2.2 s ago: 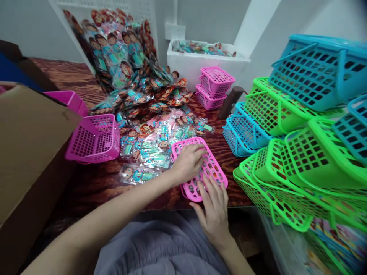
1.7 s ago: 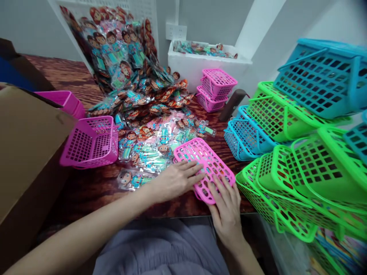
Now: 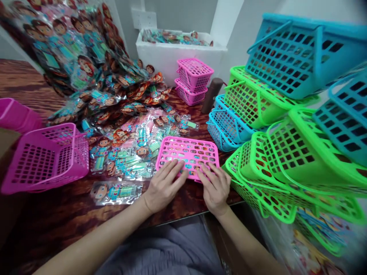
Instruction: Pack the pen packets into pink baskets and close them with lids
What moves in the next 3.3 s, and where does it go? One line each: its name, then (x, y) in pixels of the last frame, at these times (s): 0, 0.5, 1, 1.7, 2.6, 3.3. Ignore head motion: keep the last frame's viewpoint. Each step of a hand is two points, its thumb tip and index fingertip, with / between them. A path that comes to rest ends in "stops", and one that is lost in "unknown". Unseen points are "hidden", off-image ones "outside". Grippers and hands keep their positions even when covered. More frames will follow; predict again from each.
pink basket with lid: (188, 157) (188, 156) (187, 159) (185, 164) (185, 169) (181, 166)
left hand: (181, 180)/(189, 172) (182, 183)/(191, 170) (160, 157)/(157, 169) (179, 141)/(179, 142) (179, 140)/(176, 148) (156, 153)/(154, 163)
right hand: (206, 179)/(196, 170) (206, 180)/(197, 170) (205, 162)/(206, 147) (197, 161)/(200, 153) (185, 142)/(186, 149) (197, 164)/(198, 151)

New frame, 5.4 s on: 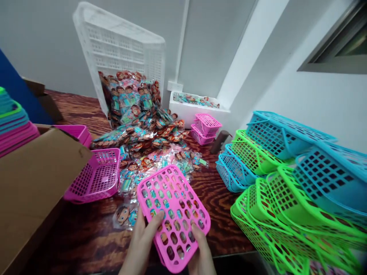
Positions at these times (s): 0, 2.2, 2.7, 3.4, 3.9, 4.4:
pink basket with lid: (173, 215) (209, 111) (212, 115) stops
bunch of pen packets: (126, 217) (126, 217) (126, 217) (142, 222) (140, 230) (136, 232)
left hand: (162, 208)/(153, 196) (98, 192)/(102, 179) (91, 231)/(100, 225) (139, 240)/(149, 229) (131, 239)/(136, 228) (126, 238)/(130, 238)

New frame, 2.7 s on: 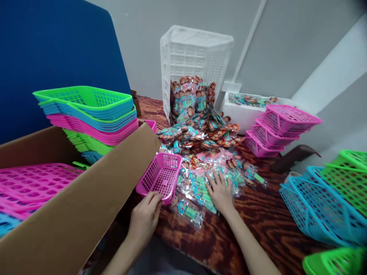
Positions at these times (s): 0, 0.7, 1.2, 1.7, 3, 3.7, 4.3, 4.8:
bunch of pen packets: (187, 211) (190, 214) (186, 220) (184, 220) (199, 244) (197, 248) (196, 245) (201, 251)
green pen packet: hidden hidden hidden hidden hidden hidden (214, 212) (211, 227)
left hand: (159, 202)/(163, 200) (188, 228)/(195, 223) (179, 223)/(184, 216) (177, 220)/(180, 222) (196, 238)/(207, 223) (194, 240)/(205, 229) (189, 245)/(192, 246) (195, 249)/(198, 249)
right hand: (208, 185)/(206, 176) (217, 206)/(213, 194) (222, 201)/(222, 201) (221, 216)/(219, 201) (214, 262)/(205, 228) (207, 261)/(200, 234) (221, 224)/(218, 215) (218, 224)/(216, 211)

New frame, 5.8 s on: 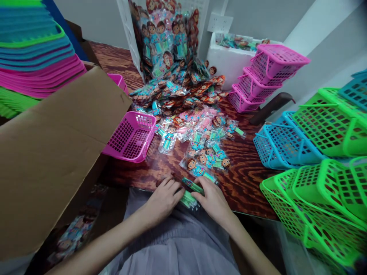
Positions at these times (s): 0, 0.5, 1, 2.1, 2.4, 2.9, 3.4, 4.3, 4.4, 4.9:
bunch of pen packets: (185, 198) (185, 197) (188, 194) (188, 196) (188, 192) stops
green pen packet: hidden hidden hidden (218, 161) (215, 159) (216, 157) (222, 161) (215, 163) (217, 160) (192, 184)
left hand: (179, 196)/(186, 191) (179, 195)/(183, 193) (182, 192)/(188, 187) (182, 193)/(195, 185) (184, 193)/(192, 185) (184, 193)/(192, 184) (182, 193)/(192, 185) (184, 193)/(192, 184) (184, 193)/(192, 183) (184, 193)/(189, 188)
right hand: (195, 191)/(194, 187) (198, 197)/(189, 192) (205, 179)/(207, 171) (197, 191)/(189, 188) (218, 159)/(215, 160) (232, 158)/(232, 158) (225, 172)/(222, 169) (225, 168)/(225, 166) (219, 169)/(220, 163) (205, 174)/(203, 173)

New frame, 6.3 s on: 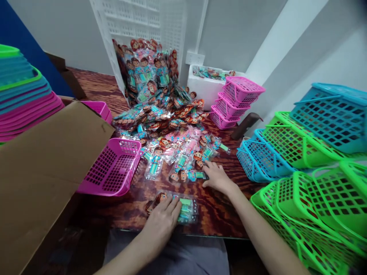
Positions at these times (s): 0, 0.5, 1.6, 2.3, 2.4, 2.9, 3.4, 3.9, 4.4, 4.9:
bunch of pen packets: (181, 209) (183, 213) (180, 214) (180, 221) stops
green pen packet: (194, 176) (186, 182) hidden hidden hidden hidden hidden hidden hidden hidden
green pen packet: (179, 177) (179, 177) (172, 185) hidden hidden hidden hidden hidden hidden hidden
pink pen packet: hidden hidden hidden (201, 180) (201, 180) (198, 146) (206, 136) (213, 146) stops
pink pen packet: hidden hidden hidden hidden hidden hidden hidden (184, 168) (175, 172) (184, 166)
left hand: (173, 215)/(181, 204) (173, 218)/(183, 201) (171, 222)/(180, 204) (173, 218)/(187, 201) (173, 217)/(186, 198) (168, 225)/(182, 203) (166, 229)/(182, 203) stops
right hand: (204, 182)/(202, 168) (195, 177)/(193, 177) (182, 184)/(177, 184) (185, 204)/(178, 207) (188, 198)/(184, 201) (201, 160)/(197, 160) (202, 145)/(198, 143) (197, 174)/(187, 171) (184, 173)/(176, 167) (187, 175)/(180, 170)

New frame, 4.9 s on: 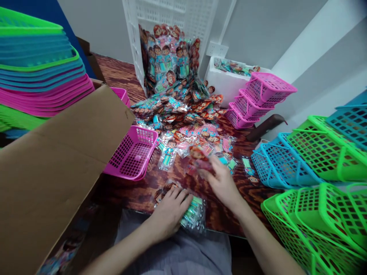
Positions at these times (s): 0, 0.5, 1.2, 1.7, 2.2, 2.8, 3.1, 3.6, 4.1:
bunch of pen packets: (190, 211) (190, 211) (189, 209) (190, 212) (190, 209) (196, 191) (196, 182) (191, 181) (189, 178)
pink pen packet: (201, 160) (220, 184) (197, 159) (192, 189) (195, 189) hidden hidden hidden hidden
left hand: (178, 218)/(193, 198) (176, 218)/(193, 198) (175, 214)/(192, 196) (180, 211)/(192, 197) (181, 207)/(193, 196) (190, 198)/(196, 176) (187, 199)/(198, 168) (180, 190)/(190, 168) (180, 189)/(190, 168)
right hand: (203, 169)/(196, 164) (222, 189)/(223, 183) (198, 162)/(202, 166) (198, 196)/(197, 172) (204, 195)/(196, 193) (221, 182)/(207, 176) (220, 170)/(205, 167) (214, 175)/(209, 167) (204, 181)/(200, 182)

